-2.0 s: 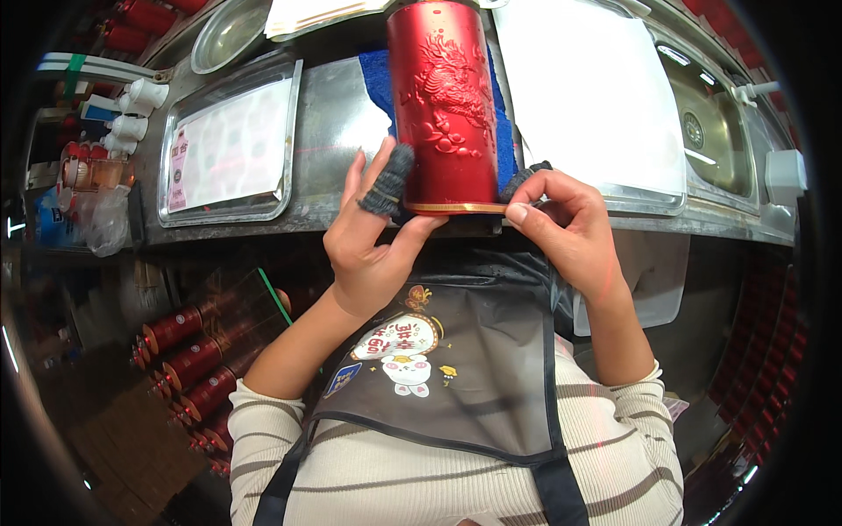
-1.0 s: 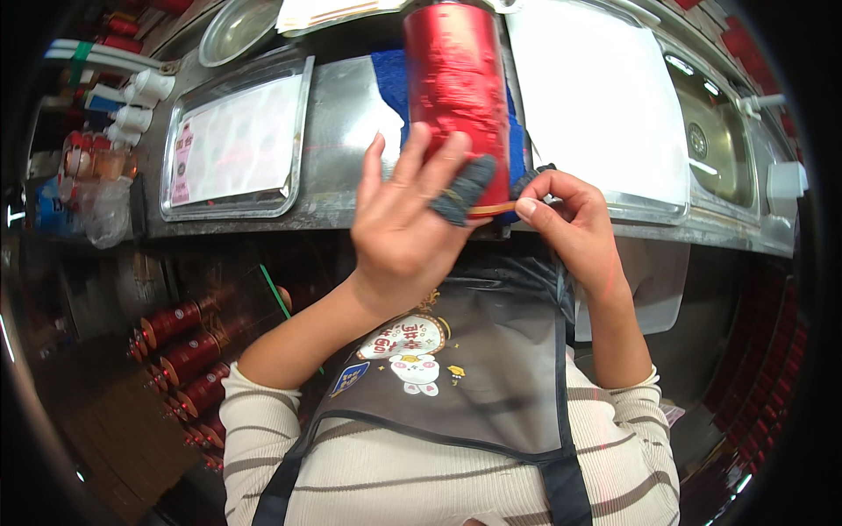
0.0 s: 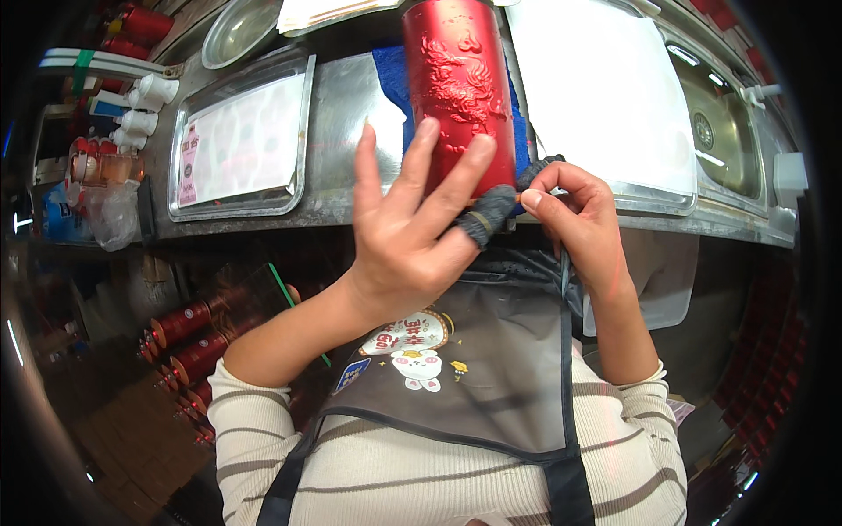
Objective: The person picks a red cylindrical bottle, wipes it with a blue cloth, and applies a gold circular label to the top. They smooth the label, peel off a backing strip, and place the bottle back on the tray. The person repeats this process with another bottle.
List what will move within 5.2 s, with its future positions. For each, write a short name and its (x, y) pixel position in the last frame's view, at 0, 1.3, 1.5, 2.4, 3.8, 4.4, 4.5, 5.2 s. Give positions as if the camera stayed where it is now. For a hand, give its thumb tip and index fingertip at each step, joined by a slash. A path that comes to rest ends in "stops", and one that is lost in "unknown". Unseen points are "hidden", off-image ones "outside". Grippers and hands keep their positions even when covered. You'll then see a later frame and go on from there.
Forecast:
red bottle with printed gold lettering: (459, 99) (456, 100) (455, 100) (448, 102) (438, 105) (440, 109) (443, 107) (447, 82)
thin gold strip: (516, 200) (483, 201) (483, 202) (473, 208) (446, 214) (467, 209) (431, 210) (453, 206)
dark blue scraper: (564, 272) hidden hidden hidden hidden (508, 280) (520, 272) hidden
left hand: (471, 225)/(476, 207) (439, 239)/(431, 202) (439, 239)/(432, 203) (432, 242)/(428, 206) (425, 242)/(429, 207) (426, 237)/(446, 201) (431, 235)/(458, 198) (474, 188)/(500, 118)
right hand: (526, 196)/(530, 202) (456, 198)/(510, 146) (458, 202)/(509, 145) (464, 210)/(506, 146) (474, 203)/(493, 146) (487, 199)/(494, 151) (498, 192)/(495, 153) (507, 240)/(495, 228)

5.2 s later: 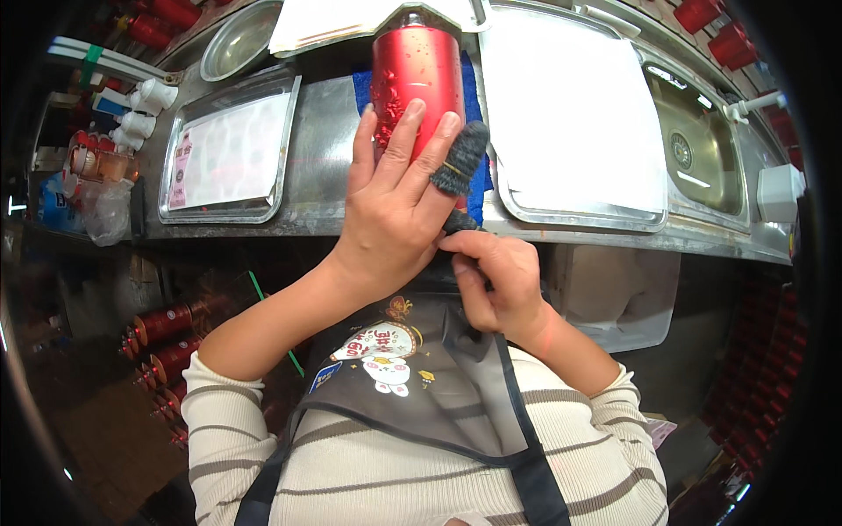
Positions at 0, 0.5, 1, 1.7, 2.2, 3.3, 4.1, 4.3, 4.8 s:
red bottle with printed gold lettering: (417, 105) (428, 125) (431, 118) (440, 121) (432, 121) (377, 199) outside outside hidden
thin gold strip: (418, 221) (433, 219) (444, 215) (453, 216) (405, 217) (451, 289) hidden hidden hidden
left hand: (440, 205)/(462, 138) (435, 216)/(392, 149) (425, 201)/(392, 141) (425, 189)/(402, 154) (433, 247)/(426, 201) (280, 119)/(278, 126) outside outside outside
right hand: (469, 254)/(456, 242) (483, 254)/(481, 238) (475, 258)/(463, 240) (480, 186)/(498, 163) (475, 241)/(468, 210) (453, 258)/(427, 164) (308, 200)/(246, 184) (318, 177)/(261, 169) (328, 256)/(301, 209)

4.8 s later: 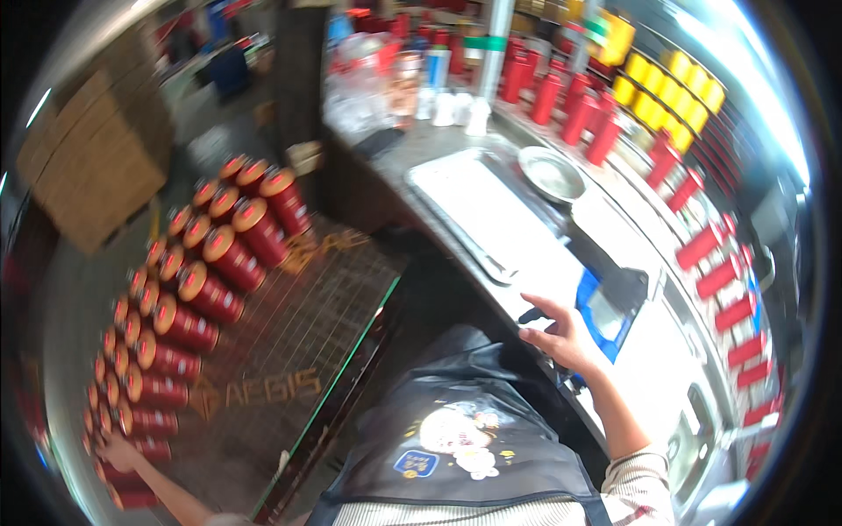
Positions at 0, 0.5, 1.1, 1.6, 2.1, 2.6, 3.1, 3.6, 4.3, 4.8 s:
white translucent cover sheet: (654, 384) (654, 384) (654, 384) (654, 384) (649, 378) (659, 419) (674, 398) outside hidden hidden
dark blue scraper: hidden hidden hidden hidden hidden (649, 474) (644, 450) outside hidden hidden
left hand: (104, 421)/(99, 429) (613, 267)/(623, 288) (649, 316)/(641, 314) (622, 314)/(617, 318) (594, 296)/(596, 306) (574, 267)/(584, 274) (576, 262)/(584, 277) (590, 262)/(592, 278) (647, 153)/(634, 124) (661, 163)/(650, 134)
right hand: (526, 331)/(530, 297) (616, 326)/(625, 319) (628, 330)/(637, 328) (617, 372)/(630, 364) (607, 381)/(614, 379) (679, 450)/(684, 452) (670, 421)/(673, 422) outside (653, 503)/(661, 505) (658, 458)/(671, 456)

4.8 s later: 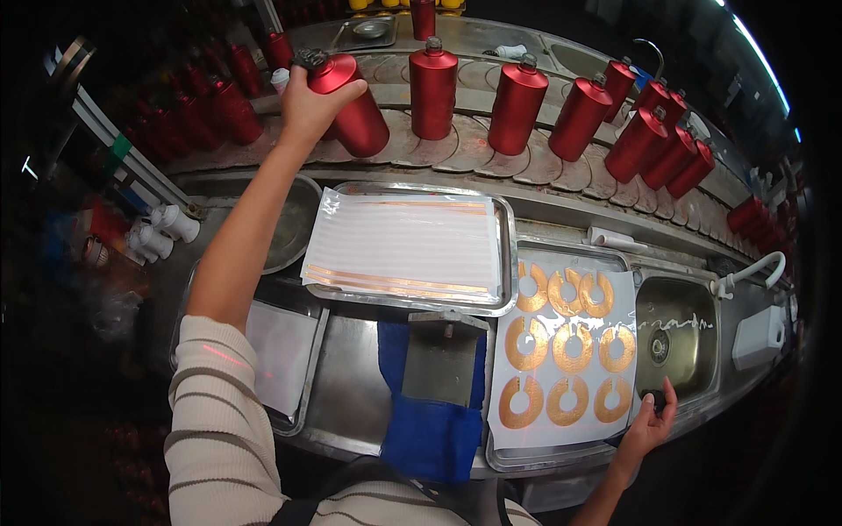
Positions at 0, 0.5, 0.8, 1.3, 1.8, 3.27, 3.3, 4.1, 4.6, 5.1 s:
plain red bottle: (350, 108) (324, 374) (333, 373) (338, 362) (337, 378) (339, 363) (339, 361) (349, 365) stops
gold ring-shaped label: (596, 293) (596, 293) (596, 293) (596, 293) (613, 280) (425, 341) (427, 341) (467, 363) (479, 362) (455, 367)
dark blue scraper: hidden (601, 459) (589, 496) (590, 412) (636, 325) (407, 411) (409, 407) (406, 410) (399, 414) (393, 423)
left hand: (363, 86)/(326, 66) (336, 410)/(308, 329) (328, 414)/(323, 305) (355, 396)/(313, 319) (351, 429)/(306, 337) (299, 382)/(269, 344) (296, 380)/(265, 336) (314, 389)/(304, 323) (324, 389)/(306, 324) (319, 392)/(299, 322)
right hand: (651, 397)/(669, 379) (630, 410)/(643, 385) (617, 447)/(633, 423) (606, 361)/(614, 339) (621, 299)/(636, 296) (381, 338)/(391, 280) (384, 337)/(394, 280) (371, 356)/(401, 278) (363, 361)/(396, 275) (357, 370)/(383, 285)

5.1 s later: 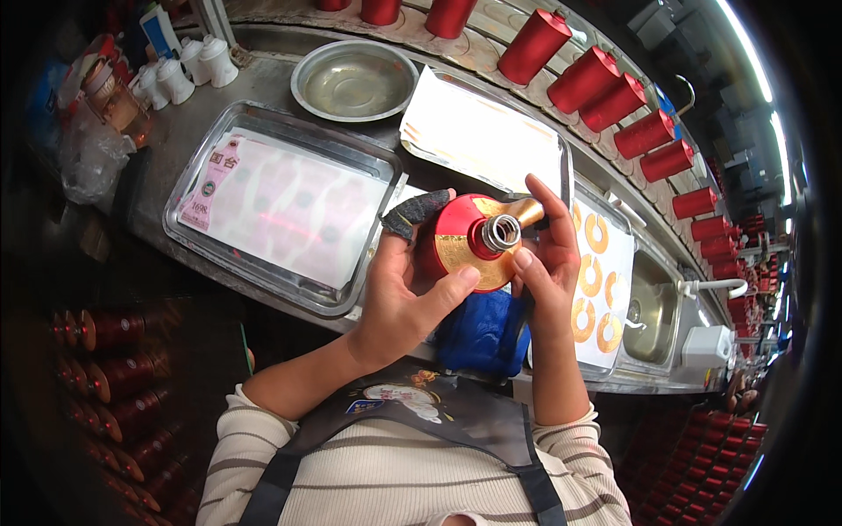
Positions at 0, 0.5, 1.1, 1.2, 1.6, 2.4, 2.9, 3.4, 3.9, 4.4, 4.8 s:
plain red bottle: (471, 243) (463, 243) (467, 244) (468, 244) (466, 244) (464, 235) (465, 237) (470, 239) (484, 211) (477, 220) (474, 262)
gold ring-shaped label: (489, 266) (472, 267) (471, 268) (473, 268) (473, 269) (468, 243) (470, 237) (474, 245) (484, 213) (485, 225) (468, 275)
left hand: (471, 272)/(444, 192) (453, 266)/(428, 192) (455, 265)/(434, 194) (455, 264)/(434, 193) (457, 314)/(415, 218) (493, 304)/(473, 278) (485, 255)/(452, 195) (489, 259)/(459, 198) (502, 236)/(462, 189) (503, 257)/(462, 196) (472, 321)/(472, 210)
right hand: (508, 255)/(527, 183) (499, 249)/(514, 177) (496, 261)/(512, 180) (497, 261)/(512, 180) (494, 262)/(513, 182) (514, 247)/(515, 170) (500, 238)/(508, 170) (505, 244)/(516, 172) (521, 214)/(531, 155) (512, 215)/(527, 157) (511, 241)/(528, 180)

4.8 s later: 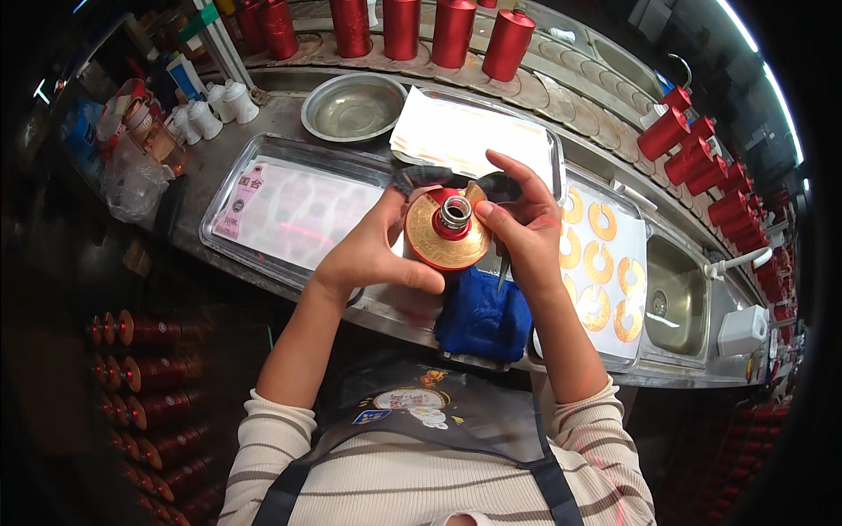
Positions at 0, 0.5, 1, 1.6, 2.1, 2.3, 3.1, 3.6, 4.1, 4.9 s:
gold ring-shaped label: (449, 249) (447, 249) (449, 251) (449, 247) (436, 257) (436, 259) (444, 268) stops
dark blue scraper: (504, 270) (502, 293) (493, 300) (497, 298) (504, 277) (507, 296) (503, 314) (501, 309) (500, 300) (506, 272)
left hand: (447, 281)/(440, 187) (451, 280)/(442, 187) (441, 237)/(447, 188) (455, 258)/(443, 189) (419, 288)/(459, 196) (420, 254)/(434, 186) (436, 255)/(437, 203) (436, 253)/(434, 199) (436, 253)/(435, 200) (437, 271)/(434, 207)
right hand: (478, 208)/(486, 155) (470, 234)/(481, 175) (462, 243)/(477, 176) (471, 235)/(484, 172) (483, 214)/(491, 165) (484, 225)/(483, 192) (458, 260)/(461, 221) (462, 251)/(460, 220) (460, 235)/(462, 214) (493, 264)/(503, 242)

